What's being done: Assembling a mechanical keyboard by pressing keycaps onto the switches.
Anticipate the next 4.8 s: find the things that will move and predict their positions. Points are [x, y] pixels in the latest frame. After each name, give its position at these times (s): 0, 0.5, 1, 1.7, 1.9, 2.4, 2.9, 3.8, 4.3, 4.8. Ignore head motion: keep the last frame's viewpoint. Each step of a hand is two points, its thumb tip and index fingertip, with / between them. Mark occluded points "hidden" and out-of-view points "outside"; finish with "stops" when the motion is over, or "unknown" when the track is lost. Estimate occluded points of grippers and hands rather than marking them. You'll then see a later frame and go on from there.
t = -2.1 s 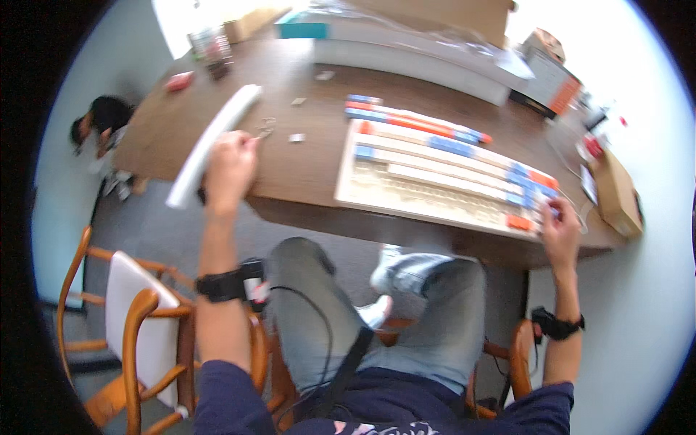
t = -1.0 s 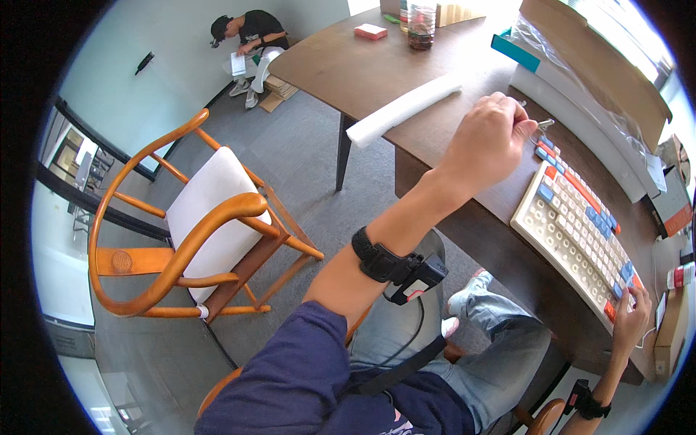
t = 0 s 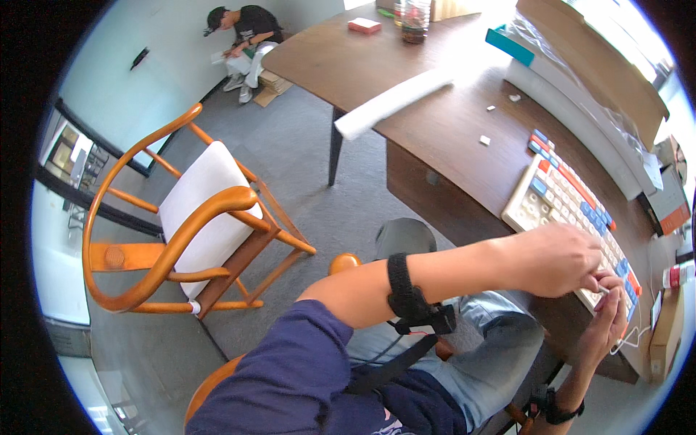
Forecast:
metal keycap puller: [604, 289] [588, 235] [567, 211] [555, 216] [554, 216] [548, 209] [550, 213] [556, 217] [552, 219] [550, 220]
left hand: [587, 283]/[579, 268] [535, 224]/[540, 212] [532, 221]/[539, 206] [539, 218]/[542, 205] [539, 219]/[542, 205] [539, 220]/[545, 208] [543, 222]/[550, 212] [540, 223]/[548, 214] stops
right hand: [613, 287]/[597, 296] [588, 245]/[589, 235] [570, 218]/[569, 209] [559, 214]/[563, 212] [558, 214]/[562, 210] [553, 210]/[557, 202] [554, 218]/[556, 213] [561, 223]/[563, 217] [557, 226]/[560, 225] [553, 229]/[556, 231]

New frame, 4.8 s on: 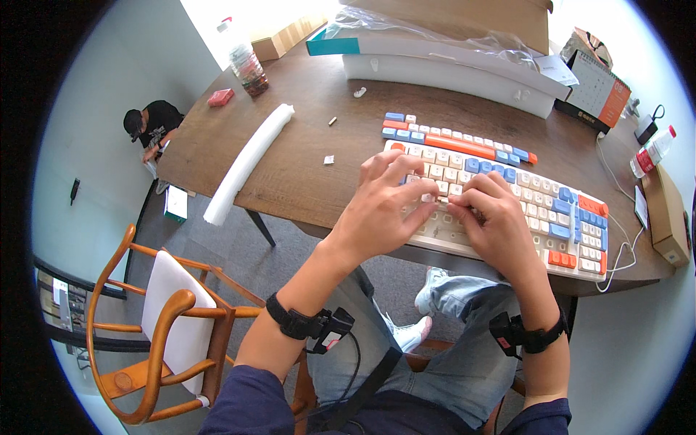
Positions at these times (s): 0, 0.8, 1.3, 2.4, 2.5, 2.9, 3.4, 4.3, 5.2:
cream keycap: [428, 198] [397, 158] hidden [399, 98] [409, 103] [414, 119] [410, 121] [423, 122] [423, 122]
left hand: [431, 210]/[433, 194] [391, 165]/[392, 160] [344, 152]/[342, 148] [396, 101]/[394, 94] [407, 105]/[405, 99] [416, 118]/[413, 113] [410, 117]/[409, 116] [413, 104]/[416, 101] [440, 207]/[442, 192]

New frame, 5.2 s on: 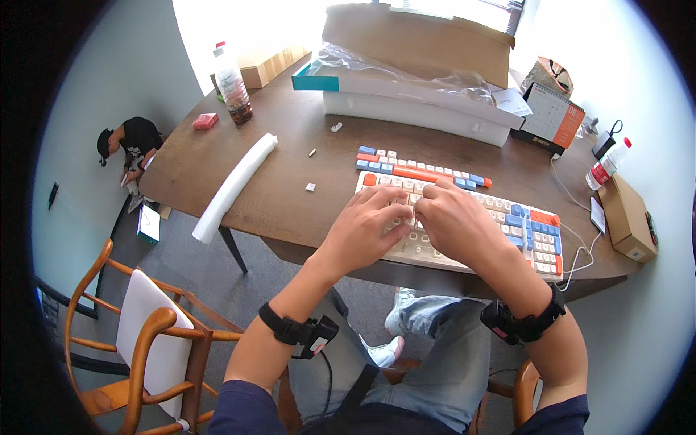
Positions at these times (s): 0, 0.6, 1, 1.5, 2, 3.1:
cream keycap: hidden hidden [409, 223] [412, 221] [412, 192] [390, 150]
left hand: [406, 228]/[407, 214] [407, 227]/[407, 215] [409, 228]/[409, 215] [407, 228]/[407, 217] [406, 202]/[404, 194] [392, 146]/[391, 145]
right hand: [427, 223]/[424, 216] [427, 222]/[431, 220] [432, 224]/[437, 223] [425, 234]/[434, 234] [423, 231]/[430, 231] [421, 234]/[425, 235]

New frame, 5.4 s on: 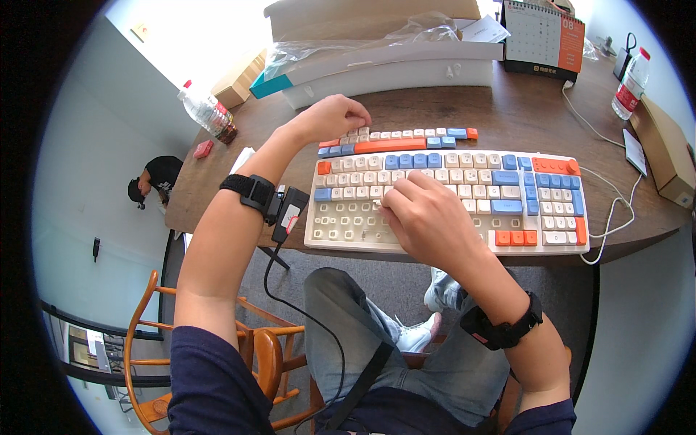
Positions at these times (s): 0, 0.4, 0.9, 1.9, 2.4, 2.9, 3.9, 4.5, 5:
metal keycap puller: [378, 202] [409, 185] [404, 194] [415, 197] [419, 195] [413, 199] [391, 203] stops
cream keycap: hidden [383, 205] hidden hidden hidden hidden [381, 119] [378, 125] [375, 129]
left hand: [363, 123]/[367, 122] [385, 195]/[392, 177] [387, 213]/[387, 194] [400, 206]/[399, 192] [403, 206]/[403, 193] [401, 207]/[394, 200] [380, 120]/[383, 115] [380, 122]/[384, 117] [375, 124]/[382, 123]
right hand: [393, 214]/[398, 213] [417, 191]/[420, 184] [408, 197]/[416, 194] [423, 197]/[425, 194] [429, 202]/[432, 196] [420, 204]/[423, 198] [403, 215]/[409, 212] stops

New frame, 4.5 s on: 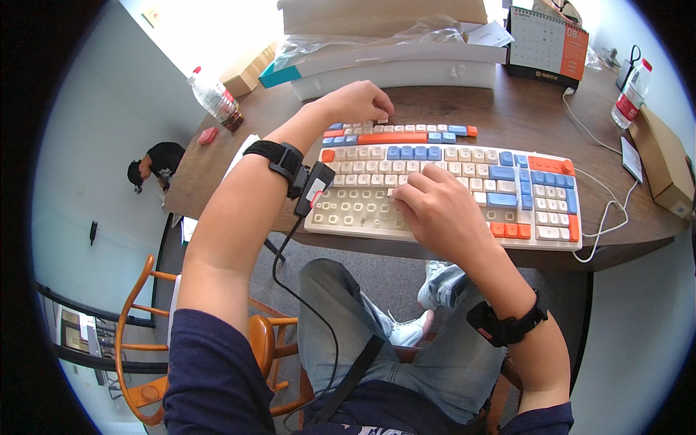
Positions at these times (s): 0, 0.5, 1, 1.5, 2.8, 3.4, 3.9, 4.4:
metal keycap puller: [391, 192] [392, 194] [410, 178] [414, 186] [419, 191] [411, 193] [406, 194] [405, 194]
cream keycap: hidden hidden [392, 193] hidden [402, 194] [370, 108] [391, 118] [389, 118]
left hand: [384, 117]/[388, 112] [380, 119]/[386, 118] [391, 109]/[396, 102] [400, 200]/[400, 182] [406, 200]/[408, 185] [375, 109]/[377, 101] [393, 117]/[394, 114] [388, 114]/[392, 112]
right hand: [405, 205]/[409, 202] [403, 206]/[409, 202] [417, 186]/[422, 183] [419, 188]/[427, 186] [431, 200]/[432, 196] [420, 203]/[424, 198] [419, 210]/[421, 204] [422, 213]/[422, 208]

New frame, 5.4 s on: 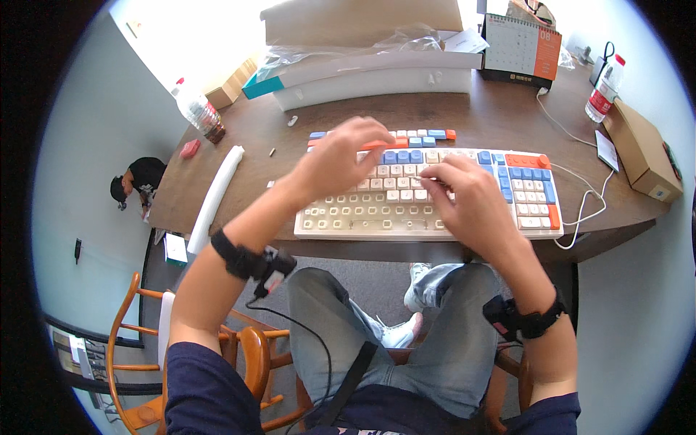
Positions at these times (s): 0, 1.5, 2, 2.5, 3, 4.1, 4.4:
metal keycap puller: [419, 178] [402, 185] [414, 190] [417, 192] [407, 188] [404, 185] [401, 187]
left hand: [381, 151]/[389, 143] [398, 201]/[398, 182] [399, 202]/[399, 188] [400, 209]/[404, 201] [400, 210]/[397, 190] stops
right hand: [427, 184]/[431, 180] [414, 189]/[415, 187] [426, 198]/[426, 191] [428, 200]/[426, 193] [418, 192]/[418, 184] [417, 189]/[412, 180] [415, 194]/[408, 184]

